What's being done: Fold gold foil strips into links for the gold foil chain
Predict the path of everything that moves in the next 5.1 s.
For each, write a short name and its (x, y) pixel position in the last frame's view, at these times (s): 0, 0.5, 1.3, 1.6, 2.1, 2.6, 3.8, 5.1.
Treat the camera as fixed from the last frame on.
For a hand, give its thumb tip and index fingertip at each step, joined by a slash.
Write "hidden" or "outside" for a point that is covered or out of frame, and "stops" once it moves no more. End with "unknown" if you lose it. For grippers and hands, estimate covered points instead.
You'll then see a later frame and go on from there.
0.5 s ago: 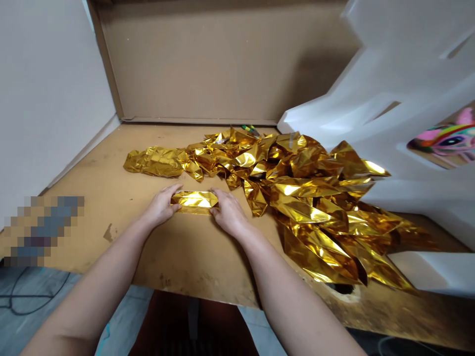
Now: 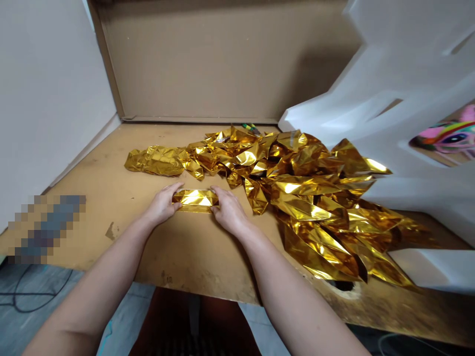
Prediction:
left hand: (181, 205)/(184, 184) (181, 205)/(184, 184) (176, 203)/(183, 186) (175, 203)/(183, 204) (174, 208)/(187, 206) (192, 213)/(205, 216) (197, 216)/(196, 217) (187, 209)/(202, 213)
right hand: (213, 207)/(206, 189) (216, 206)/(206, 194) (219, 205)/(209, 204) (221, 209)/(210, 209) (226, 214)/(213, 216) (223, 214)/(213, 216) (204, 222)/(203, 215) (217, 215)/(216, 217)

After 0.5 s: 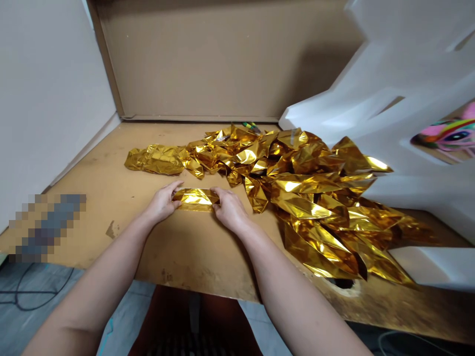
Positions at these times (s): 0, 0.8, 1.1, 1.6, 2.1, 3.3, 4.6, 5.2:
left hand: (181, 203)/(184, 182) (177, 201)/(183, 185) (175, 202)/(183, 202) (174, 207)/(187, 204) (192, 212)/(205, 215) (197, 215)/(196, 215) (187, 208)/(202, 212) (193, 213)/(203, 212)
right hand: (217, 204)/(206, 192) (219, 204)/(210, 203) (221, 207)/(210, 208) (226, 213)/(213, 215) (224, 212)/(213, 215) (204, 221)/(203, 214) (217, 214)/(216, 215) (194, 221)/(197, 209)

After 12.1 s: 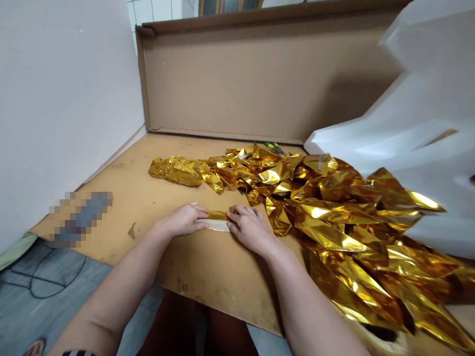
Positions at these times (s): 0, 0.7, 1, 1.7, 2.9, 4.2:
gold foil strip with white backing: (214, 221) (215, 221) (209, 224) (199, 236) (213, 211) (213, 211)
left hand: (208, 226)/(211, 223) (201, 217)/(200, 221) (203, 213)/(197, 216) (206, 240)/(214, 214) (211, 227)/(214, 226) (196, 212)/(193, 209)
right hand: (228, 220)/(224, 218) (232, 223)/(230, 225) (218, 231)/(215, 225) (219, 230)/(205, 216) (218, 233)/(220, 217) (228, 219)/(232, 225)

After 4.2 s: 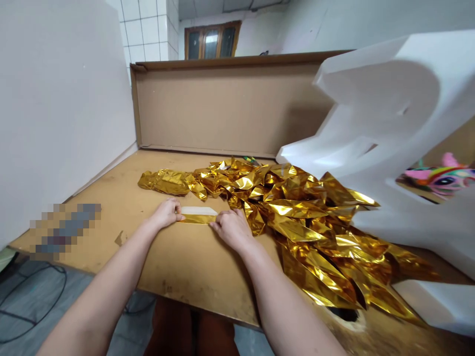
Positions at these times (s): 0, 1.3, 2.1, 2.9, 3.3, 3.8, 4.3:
left hand: (182, 218)/(179, 216) (186, 218)/(193, 200) (183, 215)/(188, 212) (183, 221)/(187, 222) (184, 220)/(189, 220) (185, 218)/(188, 217) (185, 219)/(185, 215)
right hand: (211, 222)/(214, 228) (215, 218)/(208, 206) (214, 216)/(211, 204) (193, 225)/(193, 221) (191, 223)/(194, 227) (194, 225)/(191, 221) (191, 228)/(186, 227)

